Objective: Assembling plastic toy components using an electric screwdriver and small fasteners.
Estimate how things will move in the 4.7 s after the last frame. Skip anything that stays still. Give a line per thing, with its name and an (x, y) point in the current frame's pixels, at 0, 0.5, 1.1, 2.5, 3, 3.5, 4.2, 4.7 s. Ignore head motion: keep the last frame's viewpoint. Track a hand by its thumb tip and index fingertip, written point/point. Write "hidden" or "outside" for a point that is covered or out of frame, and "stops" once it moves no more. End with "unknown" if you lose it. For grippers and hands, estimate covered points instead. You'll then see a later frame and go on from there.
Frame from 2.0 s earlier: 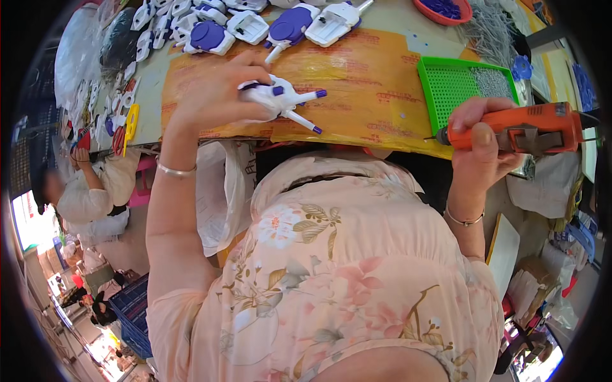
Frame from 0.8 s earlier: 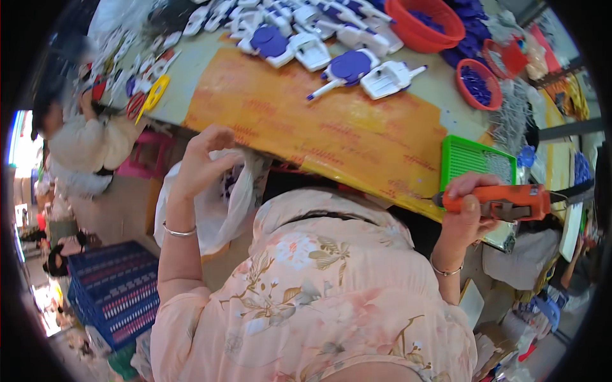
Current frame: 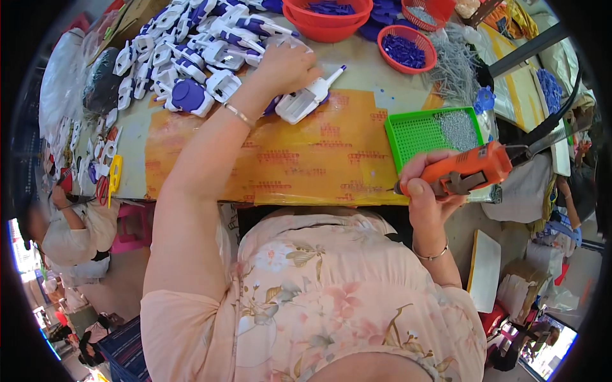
orange electric screwdriver: (459, 173) (476, 171) (514, 150) (501, 151) (482, 159) (457, 141) (410, 142) (489, 157)
white and purple toy phone: (302, 102) (303, 160) (346, 172) (349, 173) (353, 174) (349, 175) (343, 177) (335, 167)
left hand: (316, 73)/(305, 65) (309, 151)/(311, 127) (328, 186)/(345, 158) (330, 186)/(343, 154) (342, 187)/(352, 159) unknown
right hand: (405, 178)/(430, 154) (423, 175)/(443, 151) (487, 135)/(493, 134) (486, 135)/(493, 141) (445, 156)/(435, 131) (386, 135)/(416, 119) (351, 166)/(372, 146) (436, 157)/(457, 127)

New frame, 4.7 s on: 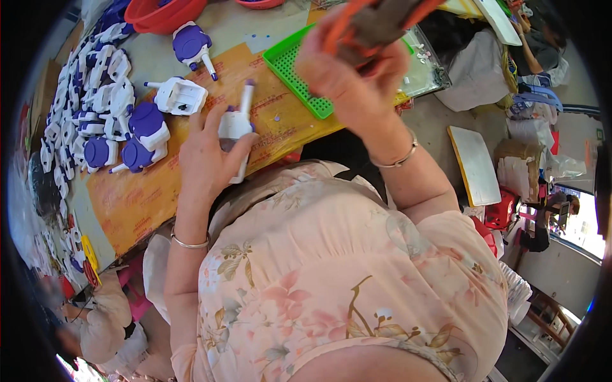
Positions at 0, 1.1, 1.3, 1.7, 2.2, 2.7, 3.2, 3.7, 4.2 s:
orange electric screwdriver: (378, 24) (419, 22) (419, 24) (413, 25) (424, 21) (296, 36) (293, 39) (297, 40) (355, 26)
white and purple toy phone: (234, 136) (253, 139) (258, 133) (260, 127) (272, 125) stops
left hand: (251, 140)/(229, 111) (231, 161)/(234, 119) (239, 162)/(236, 117) (253, 157)/(241, 115) (257, 150)/(255, 113) (265, 149)/(260, 112) (267, 149)/(262, 113) (266, 150)/(261, 113) (273, 138)/(270, 113)
right hand: (298, 61)/(316, 17) (388, 8)/(403, 18) (388, 9)/(403, 19) (381, 9)/(394, 15) (375, 12)/(381, 1) (245, 64)/(261, 43) (244, 73)/(261, 64) (247, 82)/(263, 66) (286, 43)/(298, 23)

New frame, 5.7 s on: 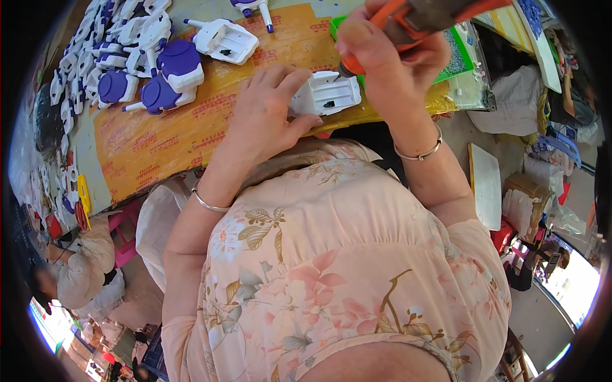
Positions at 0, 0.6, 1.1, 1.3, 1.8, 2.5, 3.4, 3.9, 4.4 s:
orange electric screwdriver: (416, 23) (385, 21) (439, 26) (506, 50) (503, 57) (522, 63) (458, 43) (429, 39) (413, 44)
white and purple toy phone: (325, 95) (326, 95) (322, 95) (316, 88) (317, 87) (318, 85) (321, 86) (319, 86) (313, 85)
left hand: (311, 118)/(309, 74) (315, 120)/(314, 77) (307, 119)/(303, 78) (306, 115)/(295, 76) (303, 114)/(293, 75) (307, 111)/(297, 73) (312, 114)/(322, 93) stops
right hand: (337, 29)/(362, 10) (316, 29)/(334, 18) (361, 27)/(386, 17) (484, 37)/(492, 38) (487, 45)/(489, 51) (493, 40)/(497, 36) (359, 54)/(378, 33) (345, 57)/(357, 47) (339, 68)/(346, 57)

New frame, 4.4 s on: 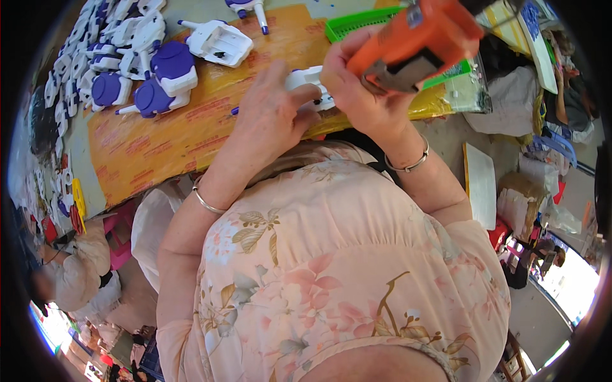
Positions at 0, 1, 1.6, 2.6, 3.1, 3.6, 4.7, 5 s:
orange electric screwdriver: (411, 50) (462, 83) (489, 80) (503, 64) (503, 61) (449, 8) outside (459, 22)
white and purple toy phone: (310, 89) (304, 116) stops
white and purple toy phone: (220, 44) (220, 44) (291, 68) (305, 69) stops
left hand: (310, 115)/(316, 95) (241, 94)/(251, 63) (272, 90)/(272, 50) (285, 93)/(285, 55) (287, 91)/(285, 55) (295, 91)/(290, 57) (302, 88)/(299, 54) (291, 91)/(285, 56)
right hand: (336, 73)/(344, 61) (397, 101)/(416, 55) (425, 72)/(446, 48) (472, 45)/(478, 49) (468, 43)/(480, 49) (381, 21)/(419, 4) outside outside/(436, 2)

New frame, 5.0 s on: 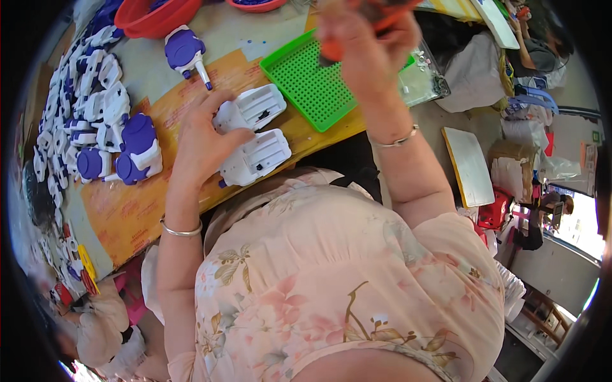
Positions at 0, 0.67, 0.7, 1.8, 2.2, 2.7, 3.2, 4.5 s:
orange electric screwdriver: (373, 17) (426, 20) (426, 20) (348, 12) (325, 15) (302, 26) (292, 35) (435, 34)
white and purple toy phone: (251, 109) (251, 109) (250, 109) (258, 105) (260, 104) (255, 106) (254, 106) (202, 124)
left hand: (245, 133)/(232, 102) (245, 136)/(233, 102) (244, 135)/(233, 102) (255, 134)/(270, 99) (255, 130)/(264, 105) (255, 130)/(265, 107) (255, 131)/(264, 104) (205, 130)/(190, 139)
right hand: (316, 11)/(343, 6) (396, 8)/(405, 16) (396, 8)/(405, 16) (293, 31)/(296, 19) (254, 56)/(270, 31) (237, 74)/(258, 56) (234, 72)/(248, 54) (404, 20)/(419, 32)

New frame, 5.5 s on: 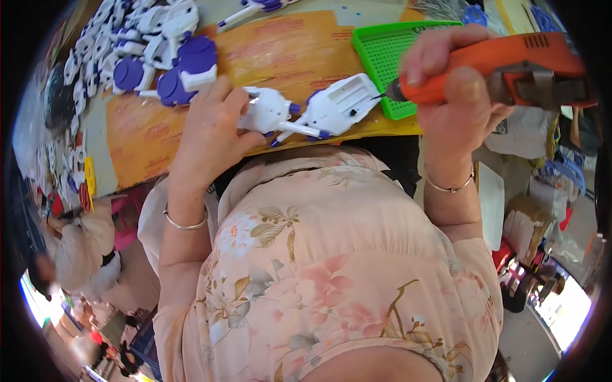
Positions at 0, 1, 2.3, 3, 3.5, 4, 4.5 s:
orange electric screwdriver: (497, 74) (319, 12) (485, 93) (504, 110) (510, 130) (475, 97) (472, 100)
white and purple toy phone: (340, 105) (340, 105) (340, 105) (340, 105) (313, 151) hidden hidden
white and purple toy phone: (260, 110) (267, 113) (247, 117) (316, 99) (343, 117) (161, 222) hidden
left hand: (253, 138)/(245, 115) (275, 133)/(264, 90) (260, 138)/(245, 89) (336, 137)/(316, 77) (342, 156)/(350, 75) (181, 234)/(159, 203) (194, 185)/(178, 156)
right hand: (467, 83)/(455, 30) (222, 67)/(263, 14) (476, 113)/(449, 34) (426, 104)/(459, 72) (465, 127)/(477, 83) (430, 103)/(443, 60) (401, 126)/(411, 75)

